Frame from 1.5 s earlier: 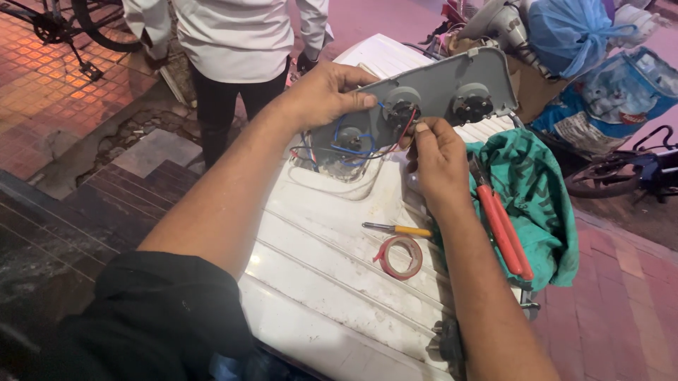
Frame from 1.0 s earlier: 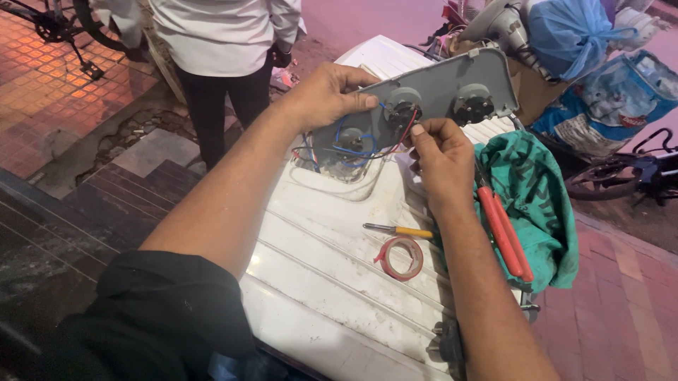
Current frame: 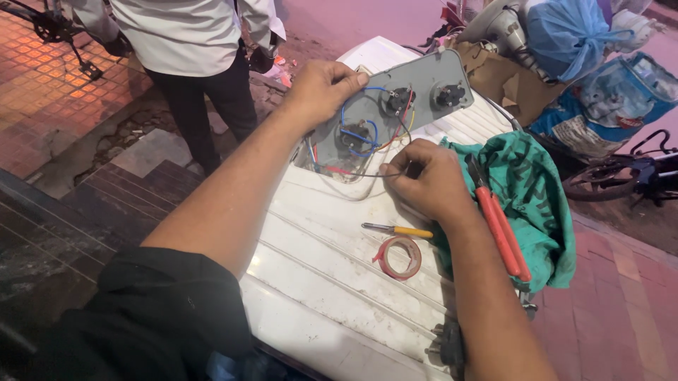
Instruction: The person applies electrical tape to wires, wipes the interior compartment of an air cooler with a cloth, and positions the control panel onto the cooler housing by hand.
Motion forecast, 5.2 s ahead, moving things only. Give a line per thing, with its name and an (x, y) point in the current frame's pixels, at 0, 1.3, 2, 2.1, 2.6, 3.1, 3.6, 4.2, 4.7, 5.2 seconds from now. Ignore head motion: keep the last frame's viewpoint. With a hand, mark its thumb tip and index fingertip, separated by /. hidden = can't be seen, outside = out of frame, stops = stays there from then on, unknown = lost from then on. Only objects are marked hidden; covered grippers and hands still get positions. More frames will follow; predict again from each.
grey control panel with knobs: (390, 108) (394, 108) (399, 81) (399, 83) (400, 96) (397, 97) (397, 95) (398, 97) (396, 99) (402, 108)
left hand: (364, 79)/(359, 83) (363, 81)/(362, 81) (352, 58)/(356, 64) (354, 60)/(357, 68) (361, 69)/(362, 72) (359, 68)/(362, 73) (352, 60)/(363, 75) (354, 62)/(363, 76) (357, 67)/(360, 75) (373, 83)/(373, 84)
right hand: (386, 172)/(396, 170) (419, 148)/(416, 114) (394, 155)/(395, 127) (386, 156)/(387, 131) (387, 149)/(386, 152) (387, 149)/(386, 149) (395, 147)/(395, 142) (437, 128)/(444, 116) (443, 131)/(470, 99) (501, 124)/(487, 117)

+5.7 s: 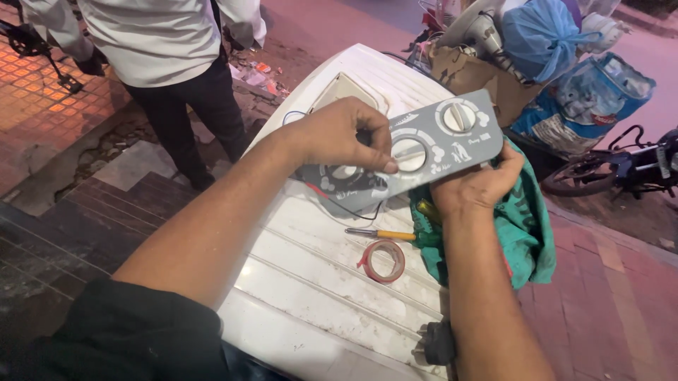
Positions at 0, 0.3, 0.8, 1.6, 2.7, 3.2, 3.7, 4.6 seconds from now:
grey control panel with knobs: (403, 152) (403, 153) (402, 154) (394, 107) (395, 117) stops
left hand: (390, 170)/(372, 161) (389, 146)/(374, 141) (389, 145)/(372, 140) (373, 101)/(378, 91) (339, 116)/(330, 98) (330, 119)/(323, 111) (336, 112)/(326, 111) (330, 116)/(326, 113)
right hand: (503, 138)/(475, 108) (506, 141)/(477, 109) (505, 140)/(475, 110) (475, 126)/(475, 117) (481, 121)/(456, 129) (477, 125)/(460, 129) (472, 127)/(455, 130) (467, 131)/(451, 133)

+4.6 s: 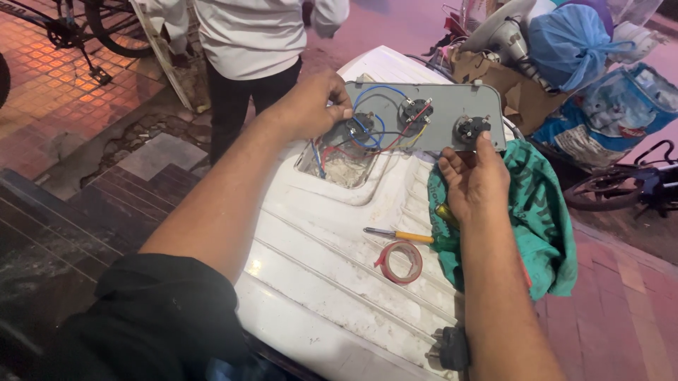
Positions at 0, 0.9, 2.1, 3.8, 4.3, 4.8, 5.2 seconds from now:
grey control panel with knobs: (413, 117) (404, 105) (371, 88) (345, 96) (353, 89) (361, 83) (368, 78)
red-handled pliers: (480, 234) (480, 234) (480, 234) (480, 234) (480, 234) (480, 234) (480, 208)
green cloth: (529, 212) (529, 212) (529, 212) (529, 212) (529, 212) (529, 212) (492, 201)
yellow tester screwdriver: (445, 214) (445, 214) (445, 214) (517, 220) hidden hidden hidden
left hand: (350, 114)/(346, 111) (343, 74)/(346, 75) (313, 53)/(310, 57) (316, 64)/(311, 70) unknown
right hand: (486, 135)/(469, 136) (483, 133)/(476, 133) (491, 364)/(499, 332) (564, 221)/(542, 223) outside outside (468, 222)/(516, 189)

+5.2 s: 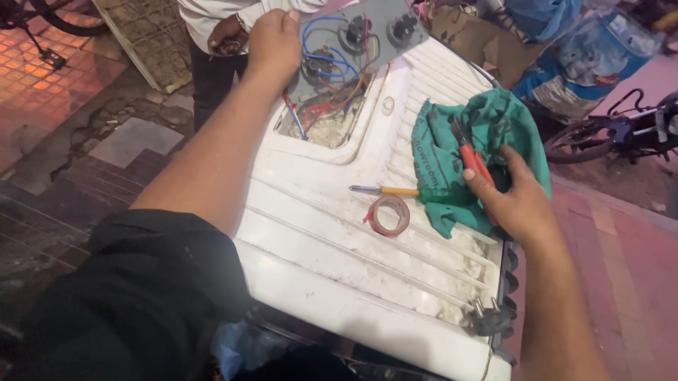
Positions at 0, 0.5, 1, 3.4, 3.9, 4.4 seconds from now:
red-handled pliers: (474, 162) (467, 171) (458, 142) hidden hidden hidden
blue cloth: (244, 345) (244, 345) (244, 345) (244, 345) (266, 344) (302, 354)
left hand: (295, 10)/(292, 27) (292, 10)/(293, 28) (291, 11)/(293, 29) (203, 282)/(205, 281) outside/(278, 380) outside/(290, 376)
right hand: (463, 177)/(508, 141) (452, 182)/(481, 157) (426, 191)/(431, 158) (472, 180)/(477, 178) unknown

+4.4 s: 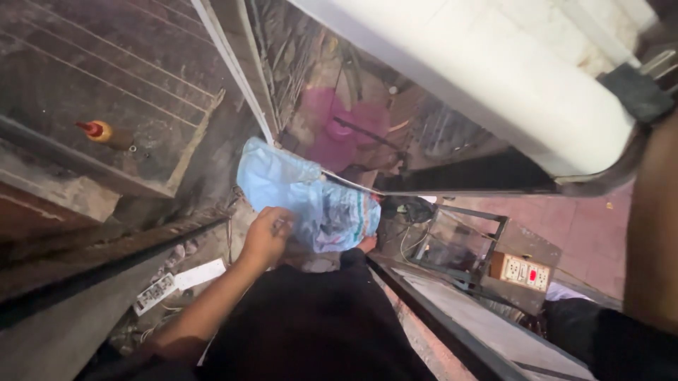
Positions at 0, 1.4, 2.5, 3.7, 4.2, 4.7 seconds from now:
red-handled pliers: hidden hidden outside (87, 110) (179, 141) (69, 166)
green cloth: hidden hidden outside (114, 139) (216, 103) (29, 106)
blue cloth: (302, 199) (250, 194) (239, 206) stops
dark grey rag: hidden hidden outside (176, 299) (189, 286) (201, 274)
left hand: (287, 225)/(291, 217) (241, 241)/(242, 234) (431, 64)/(472, 36) (207, 285)/(203, 270) (214, 316)/(212, 302) (192, 256)/(192, 239)

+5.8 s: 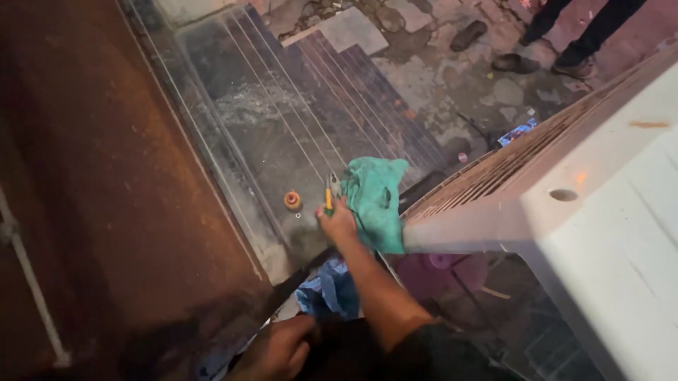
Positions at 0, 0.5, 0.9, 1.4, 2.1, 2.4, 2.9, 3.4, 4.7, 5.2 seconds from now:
green-handled screwdriver with yellow shaft: (328, 202) (282, 194) stops
red electrical tape roll: (426, 257) (294, 230) hidden hidden hidden hidden hidden hidden hidden hidden
dark grey rag: (328, 344) (352, 315) outside outside outside (669, 131) outside (636, 105) outside outside
left hand: (302, 346)/(311, 338) (317, 288)/(323, 268) (654, 149)/outside (668, 32)/outside (666, 27)/outside (658, 26)/outside (677, 4)/outside outside outside outside
right hand: (322, 213)/(333, 198) (371, 344)/(371, 273) outside outside (644, 124)/(663, 132) (677, 132)/outside outside (622, 124)/(623, 115) (611, 78)/(624, 62) (631, 50)/(644, 52)

